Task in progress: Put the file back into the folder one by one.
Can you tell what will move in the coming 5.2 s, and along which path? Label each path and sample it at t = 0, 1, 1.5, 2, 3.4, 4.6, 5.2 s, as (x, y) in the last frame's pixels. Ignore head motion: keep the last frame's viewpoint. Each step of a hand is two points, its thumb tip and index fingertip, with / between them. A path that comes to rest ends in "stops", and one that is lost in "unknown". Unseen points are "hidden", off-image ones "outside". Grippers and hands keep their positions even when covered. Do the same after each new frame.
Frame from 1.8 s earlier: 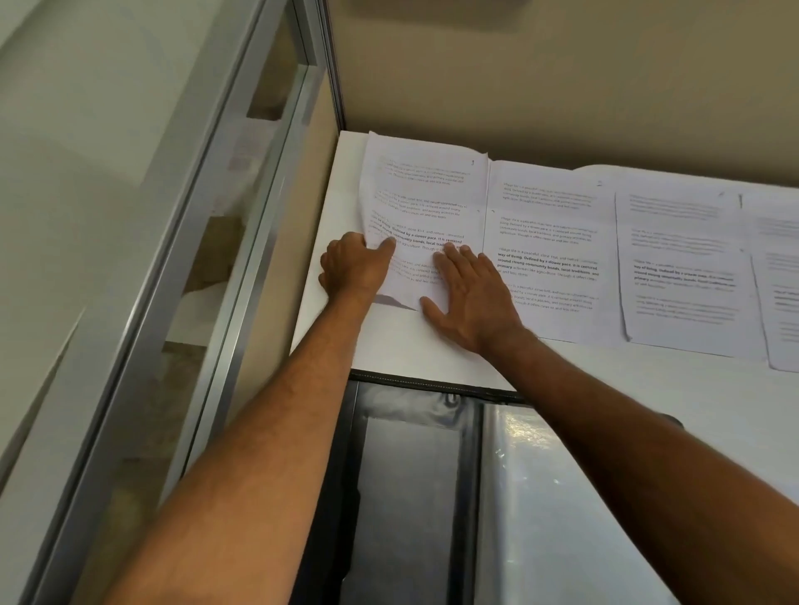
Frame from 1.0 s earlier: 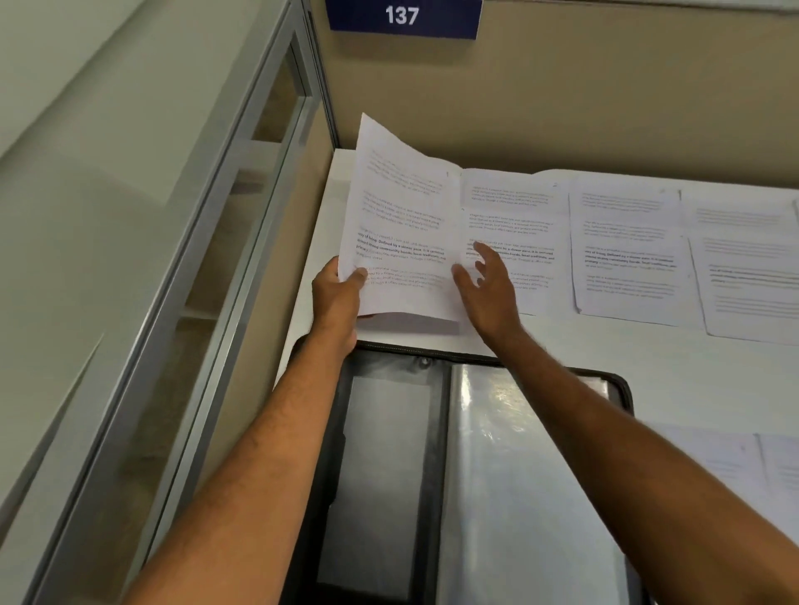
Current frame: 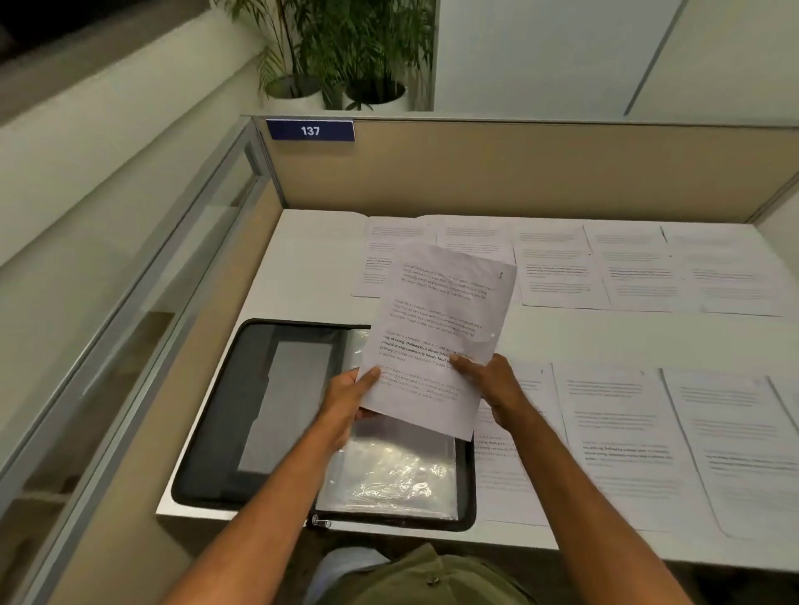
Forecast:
printed paper sheet: (437, 339) (540, 348) (514, 343) (517, 304) (407, 292) (410, 284) (400, 302)
clear plastic sleeve: (393, 443) (393, 443) (399, 432) (397, 423) (398, 412) (394, 403) (393, 405)
left hand: (377, 372)/(381, 373) (391, 361)/(388, 332) (375, 364)/(379, 366) (389, 359)/(392, 345) (395, 326)/(392, 334) (357, 309)/(355, 308) (362, 312)/(363, 313)
right hand: (451, 358)/(453, 347) (512, 364)/(517, 366) (491, 358)/(501, 355) (495, 322)/(498, 323) (428, 304)/(430, 304) (424, 308)/(424, 303) (423, 306)/(420, 306)

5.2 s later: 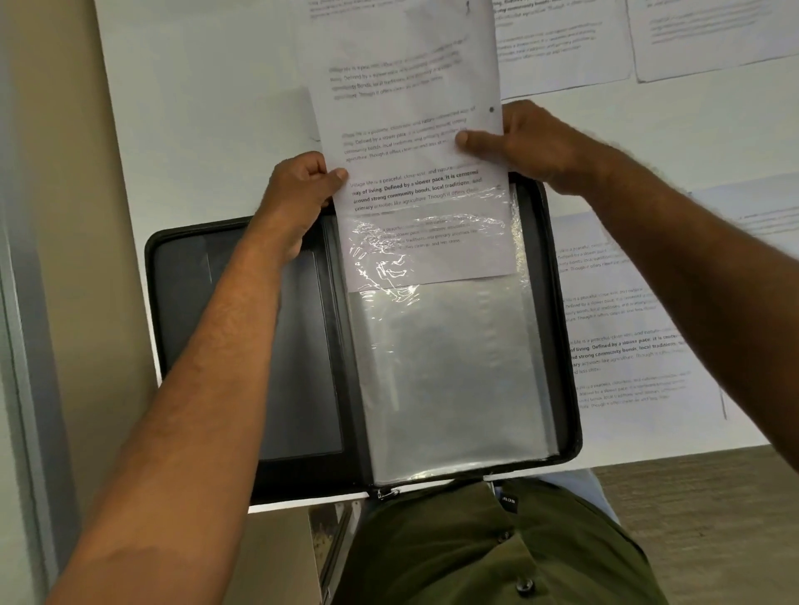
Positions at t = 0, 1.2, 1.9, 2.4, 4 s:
printed paper sheet: (412, 140) (425, 205) (430, 229) (433, 247) (444, 346)
left hand: (343, 177)/(347, 179) (352, 178)/(344, 191) (353, 182)/(358, 174) (367, 199)/(369, 183) (380, 222)/(365, 220)
right hand: (461, 141)/(450, 139) (447, 127)/(443, 121) (448, 128)/(447, 128) (419, 141)/(419, 147) (421, 211)/(442, 223)

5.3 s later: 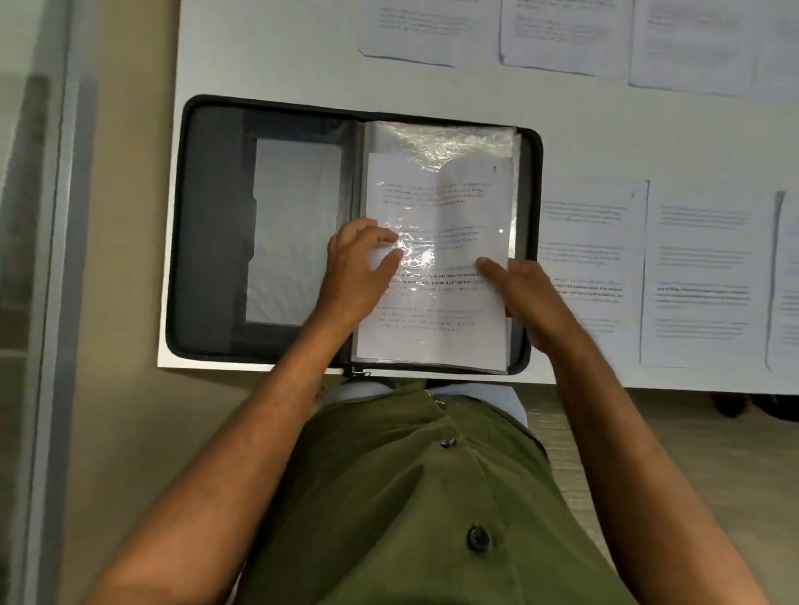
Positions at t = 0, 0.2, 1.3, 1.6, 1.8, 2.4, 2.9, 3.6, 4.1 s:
printed paper sheet: (436, 259) (425, 253) (286, 249) (270, 255) stops
printed paper sheet: (422, 22) (422, 22) (422, 22) (422, 22) (422, 22) (422, 22) outside outside (471, 86)
clear plastic sleeve: (436, 247) (427, 242) (287, 239) (271, 244) stops
left hand: (397, 249)/(395, 239) (371, 211)/(382, 221) (243, 262)/(195, 243) (287, 237)/(249, 199) (321, 187)/(292, 152) (404, 35)/(375, 5) outside (387, 3)/outside (405, 131)/(411, 117)
right hand: (479, 257)/(469, 268) (448, 235)/(434, 243) (304, 320)/(297, 265) (348, 248)/(338, 217) (413, 188)/(408, 161) (443, 54)/(471, 12) (435, 58)/(461, 26) (492, 28)/outside (513, 88)/(514, 83)

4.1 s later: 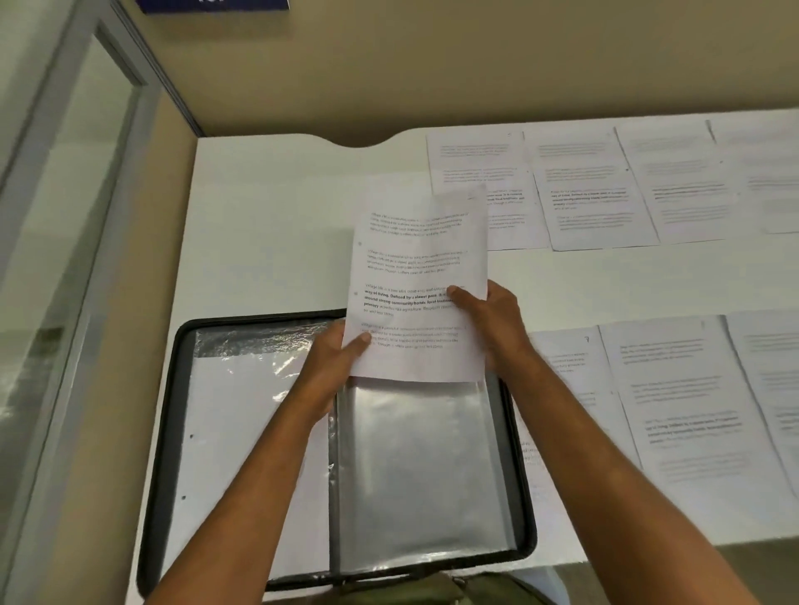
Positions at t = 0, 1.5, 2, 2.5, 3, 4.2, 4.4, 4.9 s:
printed paper sheet: (418, 287) (508, 302) (550, 271) (529, 248) (487, 209) (427, 236) (424, 239) (405, 257)
clear plastic sleeve: (424, 449) (424, 449) (423, 441) (424, 436) (418, 433) stops
left hand: (367, 332)/(371, 319) (384, 360)/(394, 332) (405, 347)/(404, 347) (401, 329)/(399, 312) (398, 323)/(400, 324) (387, 319)/(381, 317) (367, 305)/(351, 328) (343, 280)/(345, 279)
right hand: (451, 291)/(452, 283) (537, 333)/(545, 322) (560, 312)/(567, 304) (504, 284)/(510, 278) (468, 257)/(479, 249) (448, 280)/(441, 263) (445, 281)/(438, 263) (439, 292)/(428, 275)

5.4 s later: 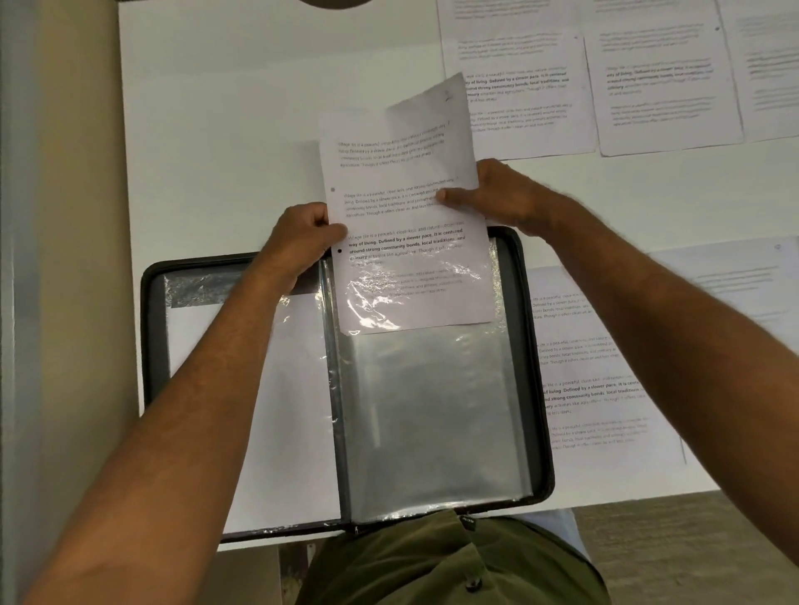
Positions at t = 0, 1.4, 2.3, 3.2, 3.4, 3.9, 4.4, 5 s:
printed paper sheet: (407, 212) (415, 293) (418, 338) (419, 387) (420, 390) (420, 384) (421, 389) (347, 418)
clear plastic sleeve: (431, 378) (431, 378) (428, 373) (426, 371) (427, 372) (430, 368) (428, 364) (347, 373)
left hand: (342, 230)/(345, 227) (352, 234)/(354, 228) (352, 246)/(352, 239) (370, 265)/(362, 263) (370, 265)/(362, 262) (369, 264)/(360, 259) (389, 387)/(369, 339) (302, 440)/(344, 418)
right hand: (437, 198)/(431, 188) (434, 201)/(439, 203) (419, 244)/(423, 241) (425, 290)/(422, 287) (422, 295)/(419, 291) (428, 251)/(435, 238) (477, 358)/(484, 347) (366, 464)/(343, 455)

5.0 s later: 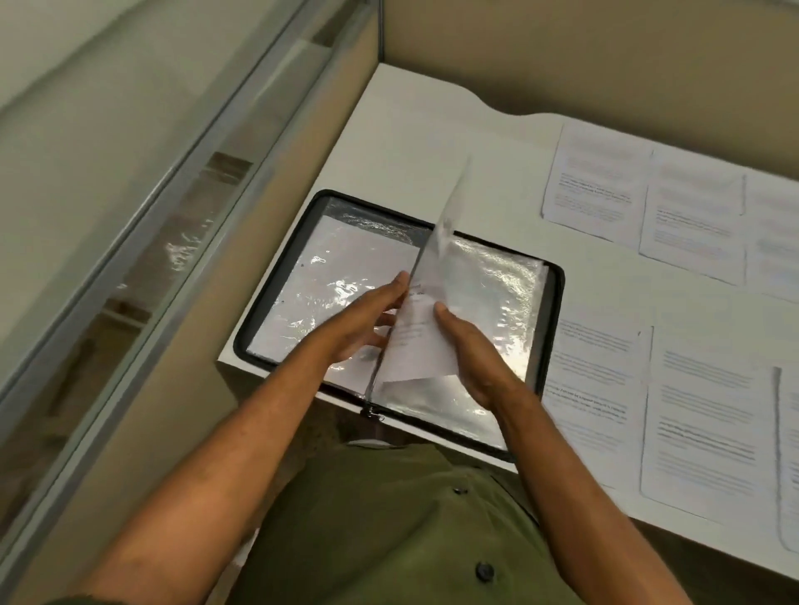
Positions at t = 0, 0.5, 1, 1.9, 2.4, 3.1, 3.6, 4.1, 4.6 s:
printed paper sheet: (422, 299) (354, 294) (337, 298) (329, 300) stops
printed paper sheet: (598, 182) (598, 182) (598, 182) (598, 182) (598, 182) (598, 182) (597, 169) (560, 192) (529, 255)
clear plastic sleeve: (424, 287) (354, 288) (338, 291) (331, 293) stops
left hand: (408, 275)/(423, 294) (303, 296)/(314, 313) (288, 354)/(286, 366) (450, 328)/(456, 308) (509, 237)/(514, 221) (564, 204)/(549, 194) (549, 209)/(560, 208) (493, 226)/(508, 222) (446, 290)/(444, 301)
right hand: (436, 307)/(414, 313) (330, 368)/(333, 356) (398, 386)/(393, 362) (512, 341)/(512, 323) (571, 265)/(581, 254) (588, 218)/(611, 214) (591, 218)/(612, 213) (607, 225)/(621, 235) (542, 278)/(544, 277)

